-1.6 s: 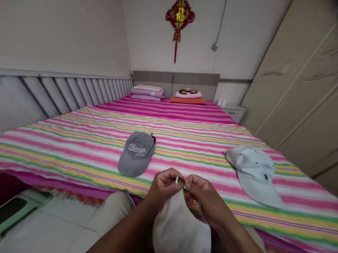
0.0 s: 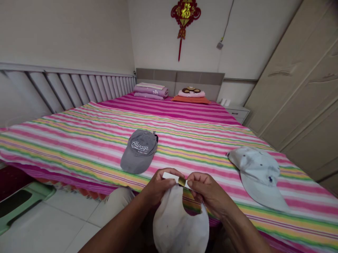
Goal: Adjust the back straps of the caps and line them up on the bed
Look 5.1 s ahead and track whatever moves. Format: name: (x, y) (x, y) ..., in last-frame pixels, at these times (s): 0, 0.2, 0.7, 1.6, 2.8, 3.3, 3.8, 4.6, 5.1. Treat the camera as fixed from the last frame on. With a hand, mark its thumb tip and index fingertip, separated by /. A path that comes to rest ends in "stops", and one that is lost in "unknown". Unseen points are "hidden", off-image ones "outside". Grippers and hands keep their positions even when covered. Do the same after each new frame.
white CK baseball cap: (178, 223) (177, 223) (175, 225) (174, 227) (178, 220) (178, 219) (177, 218) (186, 208) (180, 199)
left hand: (175, 181)/(182, 176) (172, 169)/(181, 174) (178, 177)/(176, 185) (176, 182)/(173, 186) (171, 174)/(165, 183) (171, 174)/(168, 183) (170, 177)/(167, 183) (156, 166)/(165, 169) (160, 165)/(166, 167)
right hand: (185, 181)/(191, 187) (184, 182)/(190, 188) (182, 183)/(186, 187) (180, 183)/(183, 187) (190, 178)/(195, 189) (190, 177)/(195, 186) (189, 178)/(194, 187) (209, 171)/(203, 167) (220, 173)/(198, 181)

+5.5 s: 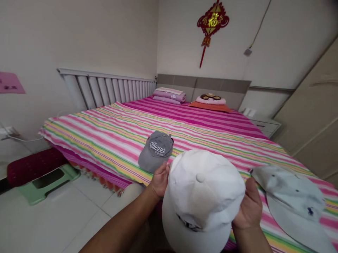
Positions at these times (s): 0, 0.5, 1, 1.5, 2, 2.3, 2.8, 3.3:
white CK baseball cap: (202, 199) (203, 198) (199, 197) (195, 193) (215, 188) (247, 176) (245, 171) (247, 179)
left hand: (170, 164)/(182, 168) (178, 158)/(192, 161) (175, 161)/(182, 157) (175, 160)/(191, 161) (189, 162)/(209, 167) (191, 170)/(201, 175) (193, 180)/(199, 184) (193, 181)/(199, 184)
right hand: (248, 177)/(229, 174) (255, 197)/(222, 193) (237, 187)/(215, 181) (228, 203)/(211, 197) (232, 224)/(227, 207) (253, 210)/(255, 200) (252, 198)/(256, 193) (255, 209)/(265, 211)

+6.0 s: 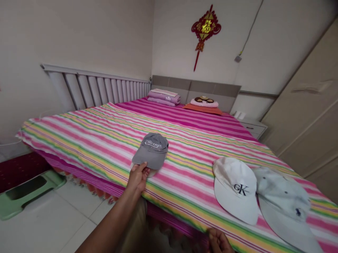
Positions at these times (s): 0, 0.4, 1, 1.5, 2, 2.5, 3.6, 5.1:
gray Always baseball cap: (152, 150) (163, 148) (192, 196) (192, 216) (190, 218) (182, 240) outside outside
left hand: (149, 162)/(144, 163) (160, 171)/(155, 161) (169, 216)/(175, 204) (168, 187)/(171, 182) (170, 189)/(174, 181) (180, 197)/(182, 195) (190, 212)/(190, 212) (194, 226)/(193, 220)

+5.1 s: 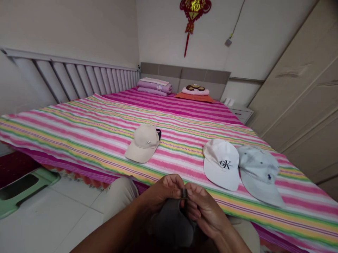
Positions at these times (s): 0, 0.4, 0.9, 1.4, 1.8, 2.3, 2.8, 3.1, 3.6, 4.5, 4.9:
gray Always baseball cap: (172, 223) (172, 222) (172, 221) (171, 221) (171, 219) (170, 219) (171, 218) (175, 215) (172, 212) (176, 216) (177, 217)
left hand: (182, 193)/(182, 189) (180, 191)/(182, 187) (182, 193)/(185, 188) (182, 191)/(184, 188) (183, 193)/(183, 190) (183, 195)/(184, 193) (185, 195)/(184, 191) (182, 192)/(182, 189) (173, 183)/(173, 181) (168, 185)/(169, 182) (174, 187)/(172, 184)
right hand: (187, 188)/(191, 198) (187, 193)/(189, 191) (187, 190)/(190, 192) (184, 192)/(183, 184) (185, 191)/(185, 191) (190, 187)/(190, 190) (192, 184)/(192, 186) (187, 179)/(187, 181) (187, 200)/(184, 198) (194, 197)/(192, 202) (193, 191)/(191, 195)

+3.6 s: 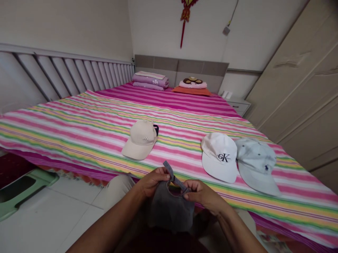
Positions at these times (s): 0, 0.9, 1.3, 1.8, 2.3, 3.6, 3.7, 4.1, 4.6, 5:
gray Always baseball cap: (171, 208) (175, 211) (176, 212) (176, 217) (177, 218) (178, 219) stops
left hand: (171, 179)/(171, 177) (166, 181)/(167, 178) (172, 184)/(170, 180) (180, 187)/(179, 183) (182, 189)/(181, 186) (182, 189)/(184, 188) (182, 189)/(185, 188) (183, 192)/(185, 188) (184, 194)/(186, 192) (183, 193)/(186, 193)
right hand: (186, 196)/(182, 193) (192, 193)/(190, 197) (191, 187)/(189, 190) (184, 178)/(187, 187) (185, 180)/(189, 190) (187, 178)/(190, 185) (188, 178)/(190, 185) (189, 177)/(192, 185) (187, 194)/(195, 194) (187, 194)/(192, 192)

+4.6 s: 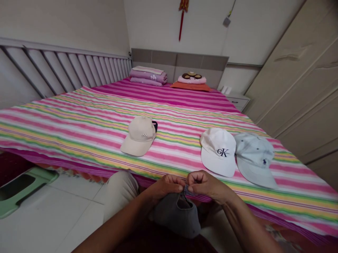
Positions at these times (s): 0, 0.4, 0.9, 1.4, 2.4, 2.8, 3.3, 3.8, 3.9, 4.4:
right hand: (186, 189)/(194, 189) (186, 188)/(191, 187) (185, 191)/(189, 189) (186, 184)/(187, 185) (186, 188)/(187, 186) (184, 189)/(189, 190) (188, 188)/(186, 186) (186, 189)/(188, 190) (185, 189)/(188, 191) (186, 188)/(187, 185)

